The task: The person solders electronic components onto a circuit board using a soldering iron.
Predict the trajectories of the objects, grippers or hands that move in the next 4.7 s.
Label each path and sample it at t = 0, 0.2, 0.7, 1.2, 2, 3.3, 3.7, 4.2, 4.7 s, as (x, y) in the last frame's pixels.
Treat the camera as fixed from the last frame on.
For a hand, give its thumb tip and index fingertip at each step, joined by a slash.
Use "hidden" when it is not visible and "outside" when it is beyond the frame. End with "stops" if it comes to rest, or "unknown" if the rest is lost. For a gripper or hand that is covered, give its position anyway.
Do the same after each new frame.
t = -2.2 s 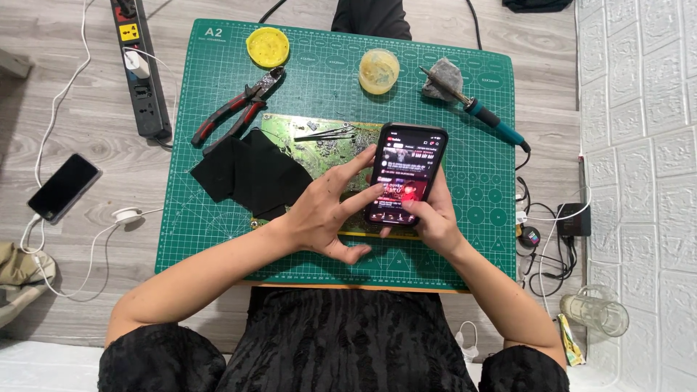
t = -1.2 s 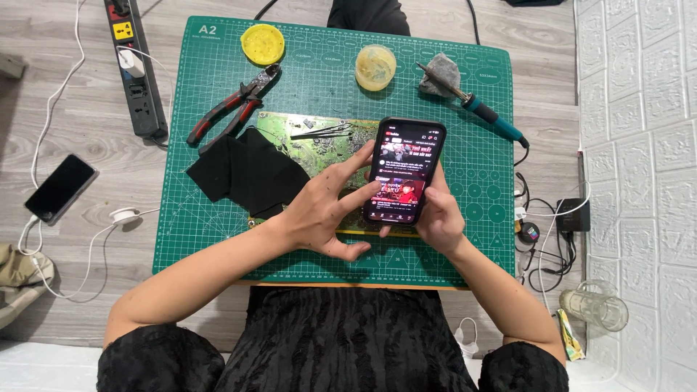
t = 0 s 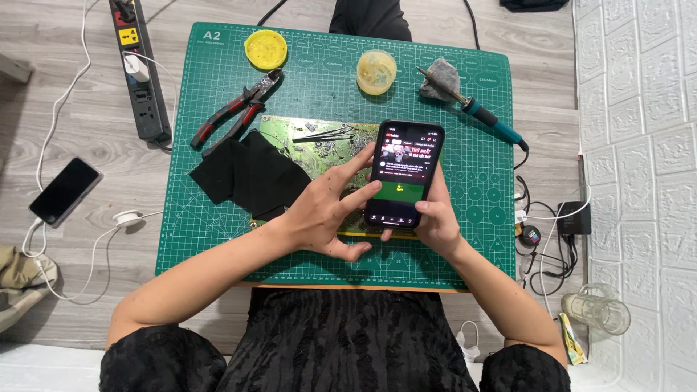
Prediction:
black smartphone in dark case: (404, 175) (404, 175) (403, 174) (405, 175) (396, 176) (567, 303) hidden hidden hidden
left hand: (372, 247)/(380, 184) (371, 248)/(380, 185) (371, 248)/(379, 183) (372, 248)/(381, 183) (362, 202)/(363, 164) (356, 195)/(349, 148) (337, 170)/(327, 124) (327, 164)/(328, 141) (330, 154)/(327, 123)
right hand: (421, 203)/(410, 142) (424, 202)/(411, 139) (422, 203)/(411, 141) (422, 202)/(409, 143) (400, 225)/(405, 146) (572, 291)/(571, 291) (493, 255)/(489, 250) (481, 254)/(477, 248) (550, 188)/(566, 168)

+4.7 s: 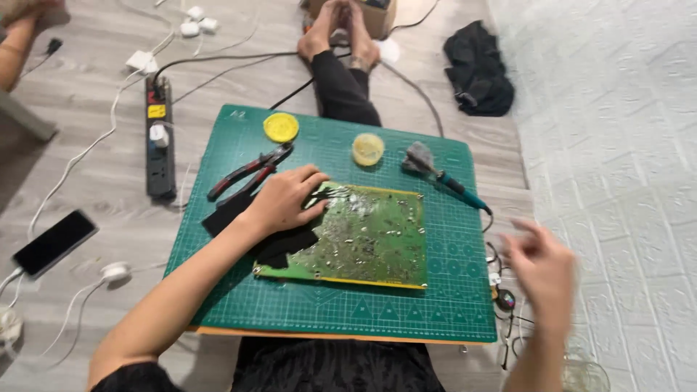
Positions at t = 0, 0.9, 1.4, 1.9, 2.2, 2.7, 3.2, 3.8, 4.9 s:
teal-handled soldering iron: (448, 181) (434, 186) (425, 173) (444, 177) (434, 191) (434, 203) (434, 206) (432, 206) (437, 199)
left hand: (326, 204)/(325, 180) (322, 201)/(315, 191) (324, 197)/(319, 190) (325, 202)/(321, 193) (321, 202)/(317, 195) (325, 201)/(320, 194) (324, 201)/(319, 194) (323, 201)/(319, 192) (323, 196)/(321, 183)
right hand: (503, 239)/(512, 224) (445, 183)/(446, 166) (435, 174)/(439, 164) (448, 172)/(459, 165) (437, 178)/(442, 181) (433, 188)/(435, 194) (431, 193)/(435, 200) (429, 191)/(423, 177) (439, 181)/(436, 193)

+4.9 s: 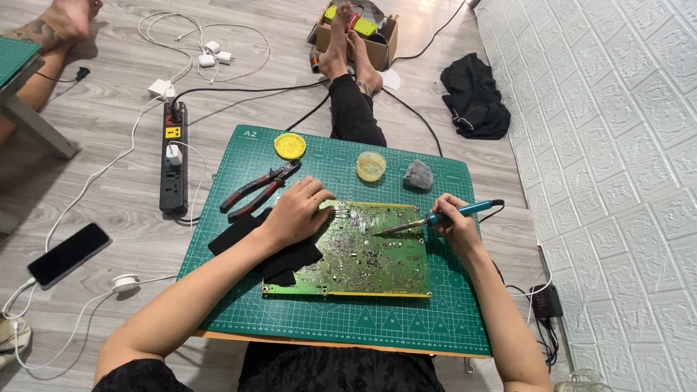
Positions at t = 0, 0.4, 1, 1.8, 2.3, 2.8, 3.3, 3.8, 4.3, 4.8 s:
left hand: (331, 211)/(330, 199) (330, 206)/(331, 194) (328, 211)/(333, 200) (327, 209)/(337, 185) (330, 210)/(338, 186) (330, 210)/(337, 189) (331, 211)/(332, 202) (330, 212)/(329, 203) (329, 213)/(328, 206) (330, 213)/(327, 209)

